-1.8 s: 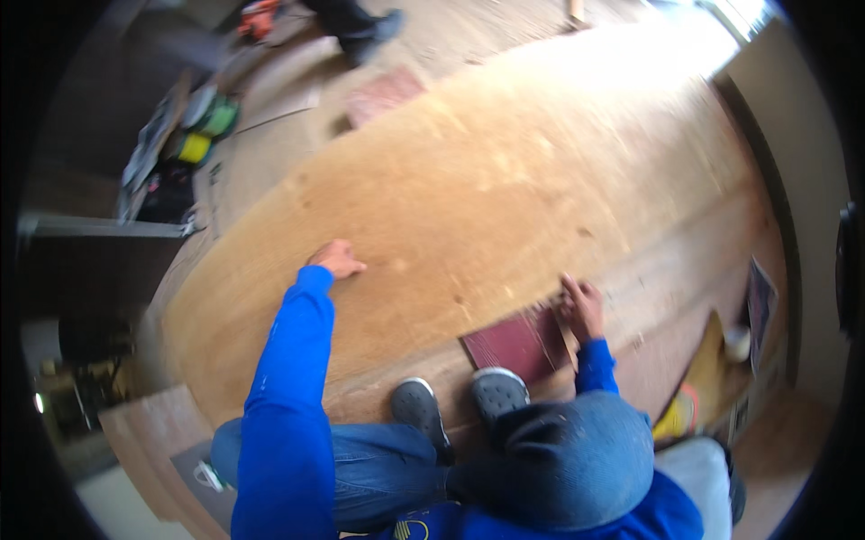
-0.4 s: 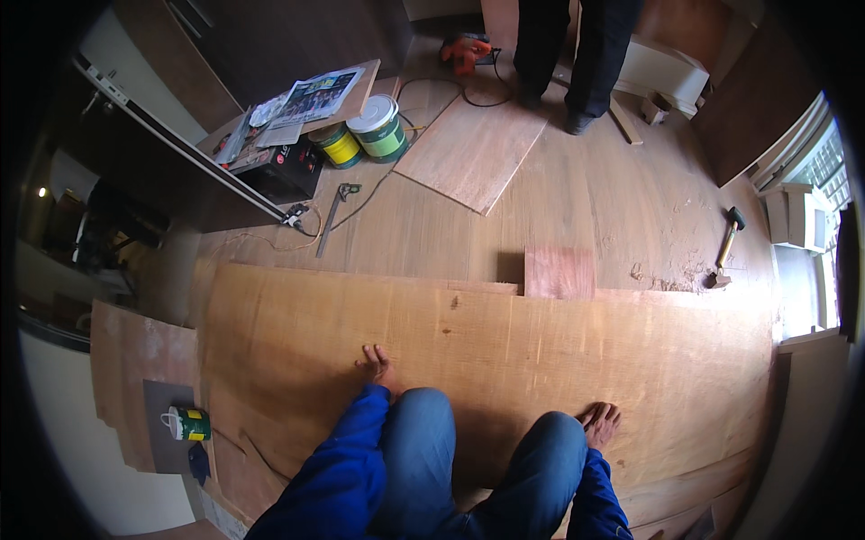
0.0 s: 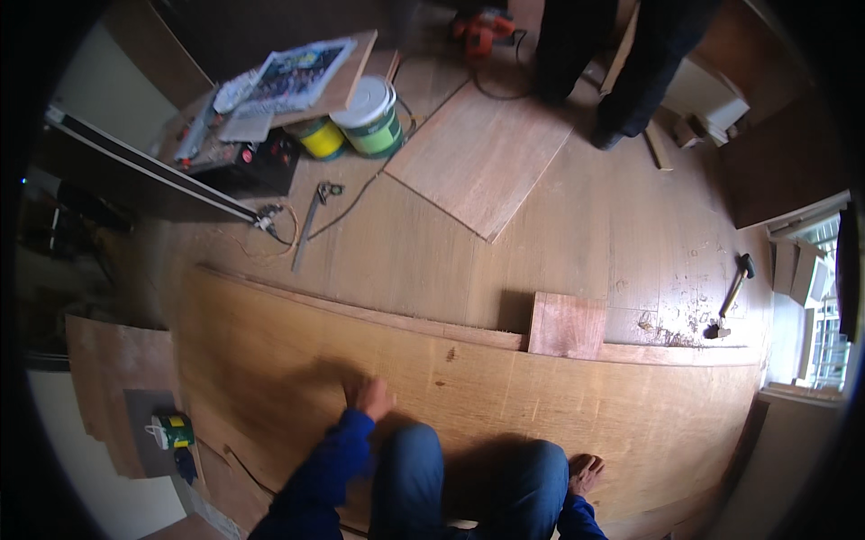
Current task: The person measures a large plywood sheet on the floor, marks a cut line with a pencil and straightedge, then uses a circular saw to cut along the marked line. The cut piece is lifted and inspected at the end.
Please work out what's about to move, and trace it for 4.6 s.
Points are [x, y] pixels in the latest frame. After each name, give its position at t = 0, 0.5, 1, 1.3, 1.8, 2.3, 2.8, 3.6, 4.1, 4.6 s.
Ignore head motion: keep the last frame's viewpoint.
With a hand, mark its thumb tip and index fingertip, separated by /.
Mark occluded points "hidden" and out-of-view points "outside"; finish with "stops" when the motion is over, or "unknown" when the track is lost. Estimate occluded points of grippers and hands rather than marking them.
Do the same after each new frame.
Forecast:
orange circular saw: [484, 28] [484, 28] [484, 28] [484, 28] [472, 39] [486, 78] [604, 287] [612, 498] [608, 490] [605, 504]
left hand: [391, 394]/[381, 383] [453, 168]/[424, 156] [461, 180]/[429, 171] unknown
right hand: [572, 465]/[586, 459] [612, 440]/[614, 434] [506, 53]/[510, 43] [494, 31]/[495, 19] [459, 36]/[457, 31] [494, 76]/[500, 72] [618, 288]/[615, 290] [607, 503]/[613, 497] [584, 494]/[599, 492] [591, 505]/[598, 503]

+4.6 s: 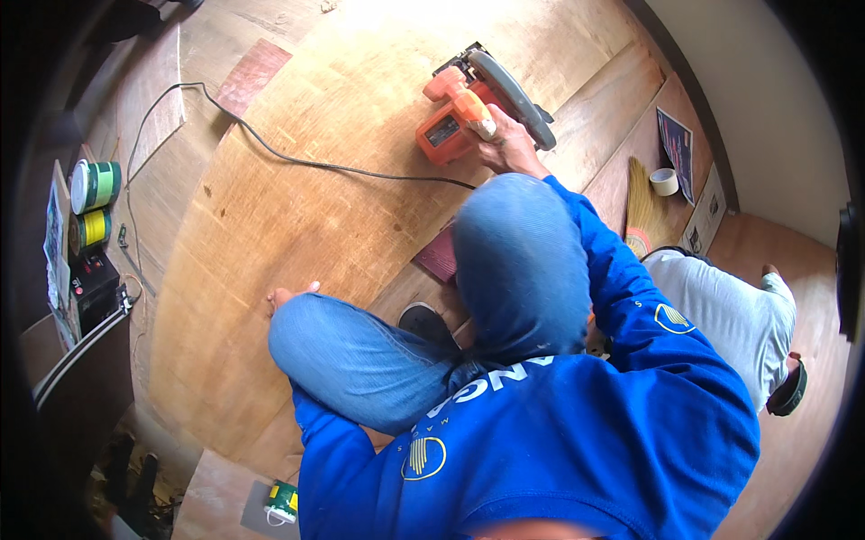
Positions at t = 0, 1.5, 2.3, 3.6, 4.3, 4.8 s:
orange circular saw: [476, 111] [501, 85] [499, 89] [512, 105] [528, 178] [527, 182]
left hand: [317, 287]/[285, 301] [287, 148]/[268, 162] [310, 197]/[277, 196] [556, 101]/[526, 55] [552, 151]/[508, 138] [555, 160]/[515, 142]
right hand: [465, 128]/[477, 122] [480, 111]/[486, 95] [512, 125]/[515, 102] [447, 118]/[454, 104] [507, 216]/[506, 196] [508, 228]/[506, 199]

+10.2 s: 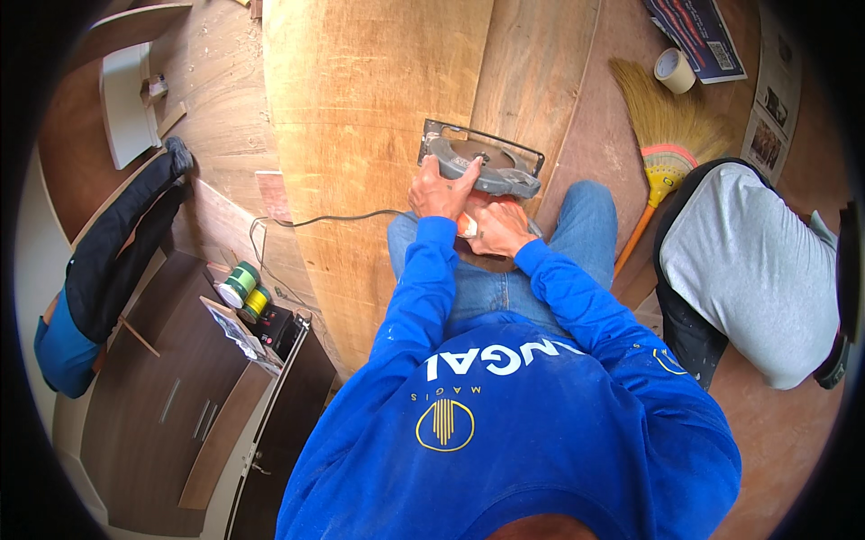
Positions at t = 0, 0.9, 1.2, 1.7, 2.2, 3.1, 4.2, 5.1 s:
orange circular saw: [478, 180] [471, 179] [470, 180] [471, 179] [467, 178] [463, 176] [455, 174] [456, 174]
left hand: [479, 164]/[443, 170] [469, 162]/[434, 168] [469, 162]/[434, 169] [470, 161]/[434, 169] [465, 161]/[429, 167] [462, 160]/[425, 169] [451, 156]/[416, 165] [450, 211]/[422, 193]
right hand: [470, 237]/[469, 213] [468, 237]/[463, 214] [467, 237]/[462, 213] [468, 237]/[465, 216] [465, 236]/[462, 214] [457, 231]/[463, 218] [452, 231]/[458, 217] [456, 230]/[449, 209]

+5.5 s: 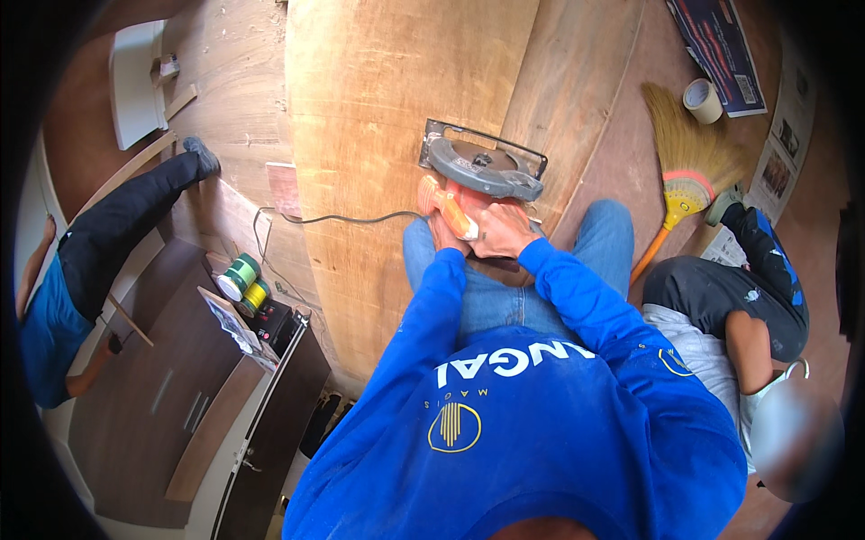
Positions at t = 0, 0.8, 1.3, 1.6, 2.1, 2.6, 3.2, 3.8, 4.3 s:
orange circular saw: [476, 181] [472, 180] [476, 182] [474, 181] [469, 179] [466, 177] [456, 177] [451, 176] [445, 175]
left hand: [471, 224]/[448, 203] [468, 221]/[444, 201] [473, 225]/[450, 204] [470, 222]/[447, 203] [465, 221]/[443, 201] [463, 222]/[441, 201] [452, 214]/[433, 200] [437, 207]/[425, 200] [430, 206]/[419, 199]
right hand: [474, 240]/[462, 211] [469, 238]/[454, 206] [473, 240]/[465, 214] [473, 240]/[461, 212] [463, 237]/[456, 213] [463, 237]/[450, 208] [454, 236]/[453, 220] [443, 234]/[436, 210] [438, 232]/[433, 211]

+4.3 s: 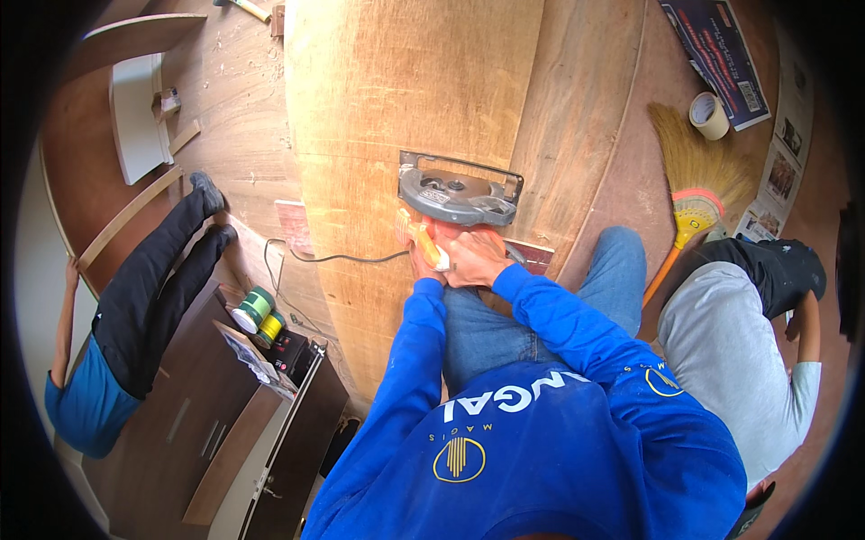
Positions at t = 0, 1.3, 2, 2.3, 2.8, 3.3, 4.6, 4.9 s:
orange circular saw: [453, 209] [448, 207] [441, 206] [436, 205] [430, 203] [424, 202] [419, 199] [415, 198]
left hand: [440, 240]/[429, 232] [440, 240]/[426, 231] [431, 238]/[419, 231] [426, 234]/[413, 226] [418, 233]/[409, 226] [412, 235]/[404, 228] [403, 230]/[397, 223] [398, 229]/[392, 221]
right hand: [448, 270]/[442, 249] [442, 268]/[432, 238] [427, 265]/[427, 245] [428, 266]/[423, 239] [421, 265]/[415, 237] [410, 262]/[410, 239] [411, 261]/[406, 231] [406, 261]/[401, 230]

